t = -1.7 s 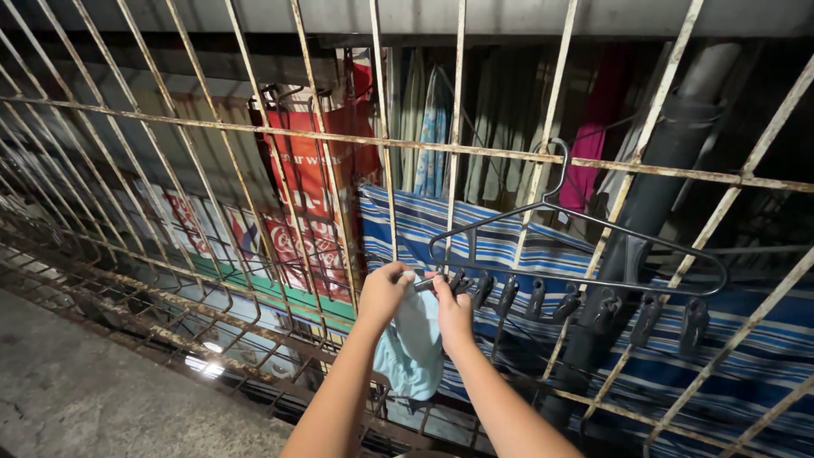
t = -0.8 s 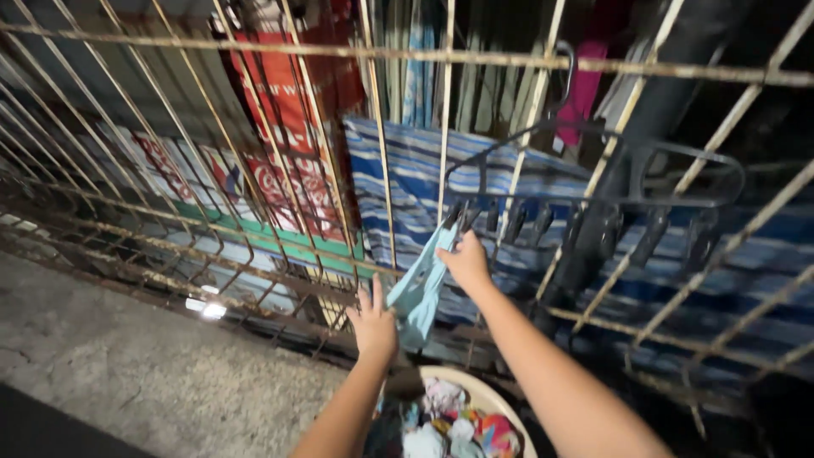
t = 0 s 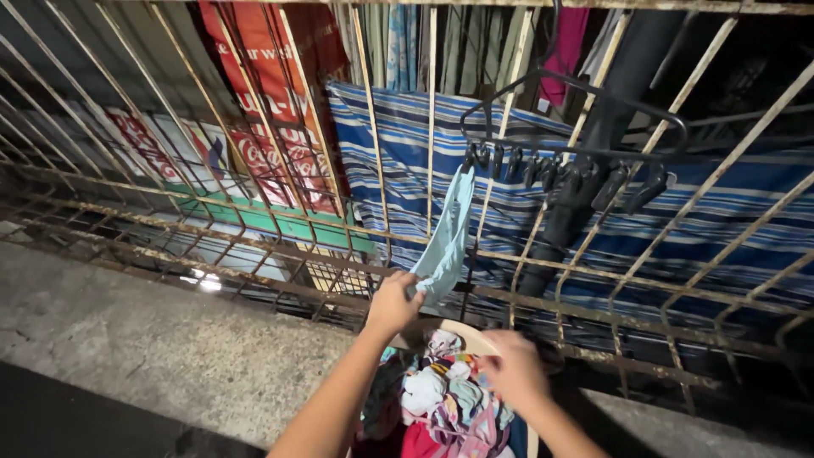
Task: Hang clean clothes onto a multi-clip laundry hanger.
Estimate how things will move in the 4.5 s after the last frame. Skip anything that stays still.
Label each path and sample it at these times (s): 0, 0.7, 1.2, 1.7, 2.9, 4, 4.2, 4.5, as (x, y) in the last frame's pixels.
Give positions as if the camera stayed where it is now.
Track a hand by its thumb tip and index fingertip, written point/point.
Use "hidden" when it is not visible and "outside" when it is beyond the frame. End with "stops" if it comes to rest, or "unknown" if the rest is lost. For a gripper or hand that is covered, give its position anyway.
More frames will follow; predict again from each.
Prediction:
light blue underwear: (445, 244) (434, 255) (423, 233) (469, 296) stops
beige laundry basin with clothes: (445, 401) (433, 383) (437, 349) (448, 345) (461, 359) (482, 436) stops
pink floral underwear: hidden hidden hidden hidden hidden (458, 348) (466, 340) (476, 306)
left hand: (423, 296)/(417, 283) (406, 277)/(401, 278) (382, 254)/(379, 256) (381, 298)/(385, 278) (396, 367)/(389, 346) (443, 386)/(434, 338) (450, 371)/(432, 337) (442, 347)/(408, 314)
right hand: (480, 358)/(486, 338) (497, 369)/(489, 351) (506, 356)/(495, 340) (506, 323)/(502, 317) (443, 393)/(437, 367) (476, 311)/(489, 315) (493, 287)/(510, 292) (531, 227)/(533, 241)

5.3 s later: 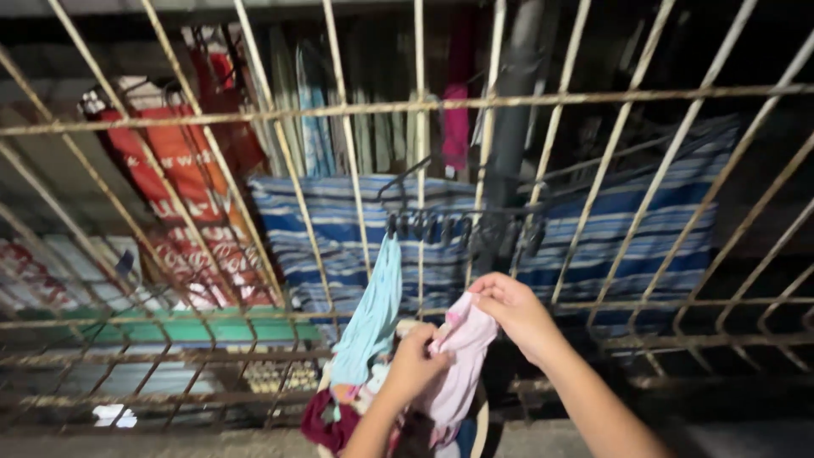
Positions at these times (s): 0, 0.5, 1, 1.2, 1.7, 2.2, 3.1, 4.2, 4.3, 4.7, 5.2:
black multi-clip hanger: (458, 206) (458, 206) (458, 206) (458, 206) (445, 180) (443, 186) (435, 189) (420, 208) stops
pink floral underwear: (458, 363) (476, 338) (511, 318) (502, 320) (485, 304) (489, 307) (480, 308) (458, 356) (454, 361) (450, 363) (473, 343)
left hand: (452, 356)/(440, 341) (464, 299)/(448, 286) (492, 270)/(493, 267) (485, 263)/(490, 267) (475, 255)/(478, 259) (476, 248)/(475, 246) (472, 262)/(469, 252) (428, 421)/(439, 413) (423, 428)/(433, 418) (375, 423)/(381, 405) (353, 369)/(344, 351)
right hand: (474, 299)/(471, 294) (486, 293)/(487, 289) (501, 259)/(501, 260) (506, 241)/(511, 231) (501, 220)/(494, 226) (490, 229)/(492, 227) (481, 242)/(490, 229) (468, 345)/(483, 314) (456, 366)/(465, 344) (454, 380)/(464, 352) (414, 384)/(412, 367)

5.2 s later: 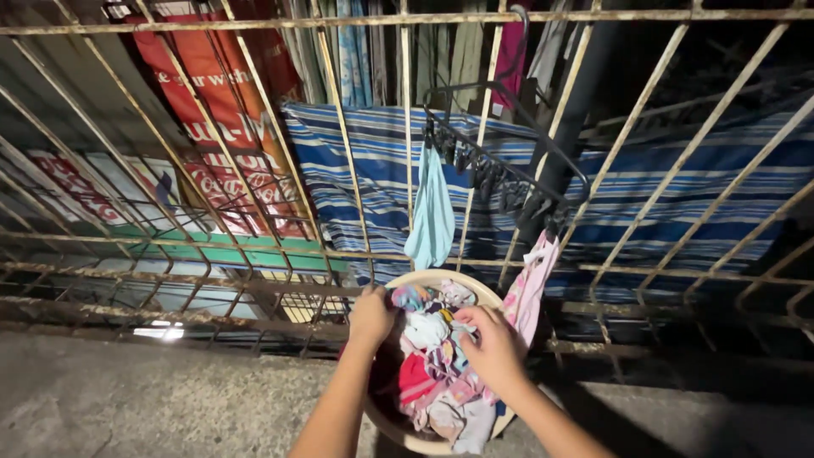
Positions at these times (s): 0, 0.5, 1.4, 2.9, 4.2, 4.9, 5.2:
beige laundry basin with clothes: (441, 363) (438, 360) (435, 422) (410, 447) stops
teal multicolor patterned underwear: (407, 299) (407, 299) (407, 299) (417, 398) (410, 391) (413, 383) (424, 410)
maroon garment: (370, 361) (377, 368) outside stops
left hand: (394, 308)/(385, 289) (374, 348)/(360, 324) (360, 457)/(334, 440) (332, 368)/(330, 349) (347, 455)/(353, 441) (298, 412)/(302, 415) (341, 371)/(337, 357)
right hand: (462, 334)/(461, 317) (525, 371)/(524, 368) (519, 399)/(530, 368) (457, 420)/(480, 425) (487, 364)/(472, 317) (503, 351)/(514, 321) (507, 430)/(508, 393)

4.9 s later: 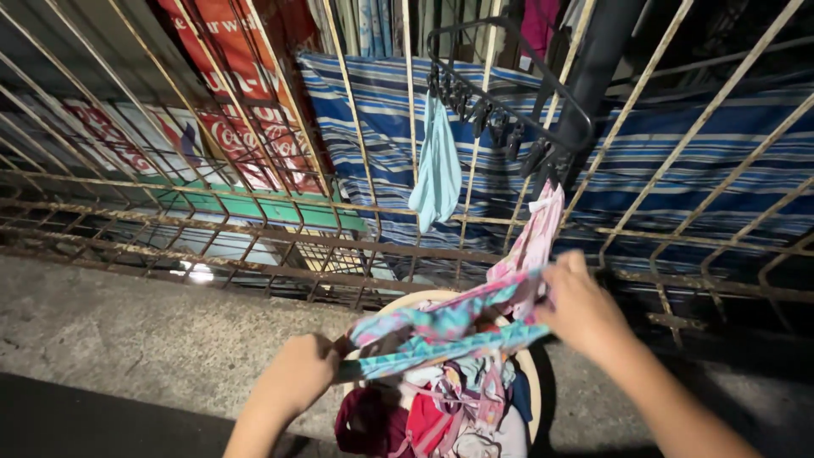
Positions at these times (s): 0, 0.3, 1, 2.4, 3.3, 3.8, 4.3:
teal multicolor patterned underwear: (445, 331) (454, 358) (461, 328) (431, 239) (482, 248) (494, 298) (491, 296)
left hand: (334, 355)/(337, 359) (374, 321)/(370, 308) (397, 297)/(394, 281) (363, 246)/(376, 228) (372, 260)/(380, 241) (460, 243)/(480, 225) (445, 257)/(443, 245)
right hand: (532, 310)/(546, 282) (532, 385)/(535, 352) (462, 260)/(464, 251) (479, 191)/(481, 172) (611, 182)/(606, 173) (510, 272)/(508, 192) (502, 214)/(498, 210)

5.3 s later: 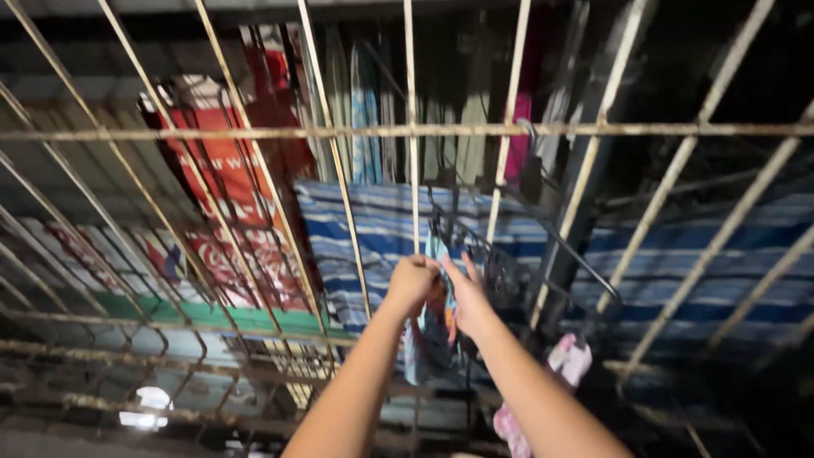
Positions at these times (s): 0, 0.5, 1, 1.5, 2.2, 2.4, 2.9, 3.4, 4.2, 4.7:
black multi-clip hanger: (528, 254) (538, 264) (566, 249) (561, 242) (555, 248) (552, 253) (536, 262) (521, 268) stops
light blue underwear: (415, 337) (415, 337) (415, 337) (415, 337) (415, 337) (415, 337) (423, 337) (426, 337) (442, 311) (442, 311)
teal multicolor patterned underwear: (438, 305) (439, 321) (438, 314) (450, 330) (442, 344) (440, 352) (430, 359) (445, 351) (463, 320) (463, 320)
left hand: (438, 263)/(440, 272) (441, 265)/(439, 269) (446, 272)/(445, 271) (444, 288)/(447, 288) (444, 305)/(449, 306) (456, 301)/(456, 299) (439, 286)/(438, 283) (439, 386)/(447, 372) outside outside/(417, 452)
right hand: (445, 258)/(453, 249) (445, 245)/(456, 237) (465, 251)/(462, 258) (469, 258)/(463, 258) (472, 263)/(466, 261) (472, 266)/(466, 265) (460, 272)/(456, 268) (460, 321)/(462, 304) outside outside

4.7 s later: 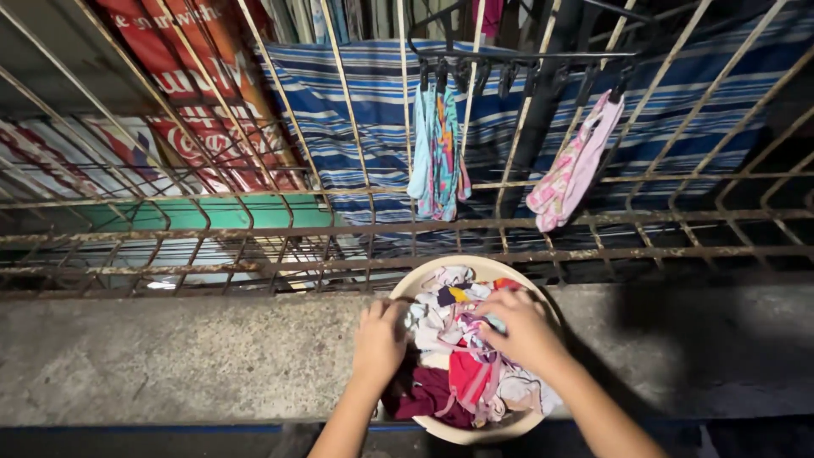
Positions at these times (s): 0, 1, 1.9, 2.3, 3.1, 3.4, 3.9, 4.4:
white floral underwear with purple trim: (468, 328) (472, 308) (485, 332) (466, 301) (458, 288) (436, 269) (447, 221) (452, 223)
small bluish-white garment: (412, 317) (396, 312) stops
left hand: (406, 337)/(405, 304) (445, 344)/(458, 324) (478, 328)/(476, 303) (413, 301)/(417, 298) (412, 289)/(412, 280) (427, 241)/(422, 226) (356, 240)/(358, 215) (353, 222)/(343, 212)
right hand: (480, 336)/(475, 315) (497, 337)/(486, 322) (507, 276)/(504, 263) (539, 259)/(526, 254) (500, 286)/(514, 257) (449, 278)/(453, 265) (533, 163)/(519, 146) (566, 182)/(563, 172)

